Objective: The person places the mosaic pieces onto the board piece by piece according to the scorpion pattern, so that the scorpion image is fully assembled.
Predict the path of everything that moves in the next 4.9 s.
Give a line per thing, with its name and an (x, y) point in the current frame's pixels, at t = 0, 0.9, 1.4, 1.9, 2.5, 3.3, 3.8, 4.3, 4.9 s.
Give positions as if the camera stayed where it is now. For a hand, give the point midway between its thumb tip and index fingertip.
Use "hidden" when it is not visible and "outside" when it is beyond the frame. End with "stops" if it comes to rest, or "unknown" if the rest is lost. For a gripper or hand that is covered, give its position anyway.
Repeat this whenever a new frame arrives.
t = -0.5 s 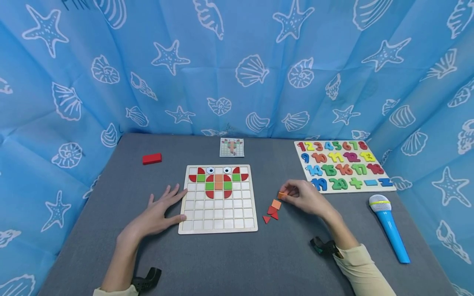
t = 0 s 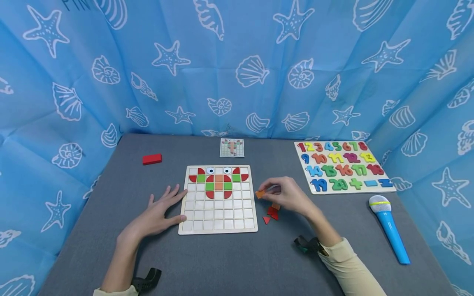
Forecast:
orange square tile: (260, 194) (220, 193) stops
orange square tile: (276, 206) (276, 206) (276, 206) (276, 205) (276, 204) (268, 201) (236, 203) (220, 203) (218, 204)
right hand: (265, 195) (224, 194) (227, 196) (250, 198) (279, 205) (274, 201) (241, 204) (225, 206) (235, 205)

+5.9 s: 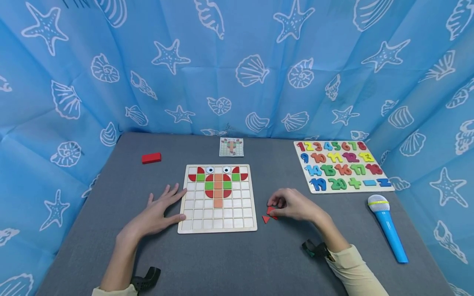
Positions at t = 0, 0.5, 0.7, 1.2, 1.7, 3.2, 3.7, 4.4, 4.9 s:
red quarter-circle tile: (271, 210) (266, 207) (259, 206) (232, 211) (219, 214) stops
red triangle tile: (266, 219) (266, 219) (266, 219) hidden hidden (266, 218) (265, 218) (242, 210) (230, 211)
right hand: (274, 211) (271, 208) (263, 208) (238, 212) (225, 217) (268, 220) (269, 219) (246, 211) (232, 213)

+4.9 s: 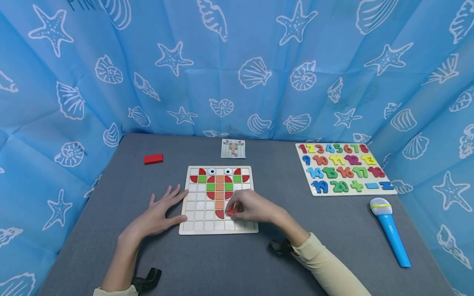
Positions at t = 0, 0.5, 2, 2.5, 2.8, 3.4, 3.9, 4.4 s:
red triangle tile: hidden hidden (277, 219) (264, 218) (246, 216) (230, 223) stops
right hand: (234, 215) (233, 218) (279, 221) (267, 220) (250, 219) (235, 226) stops

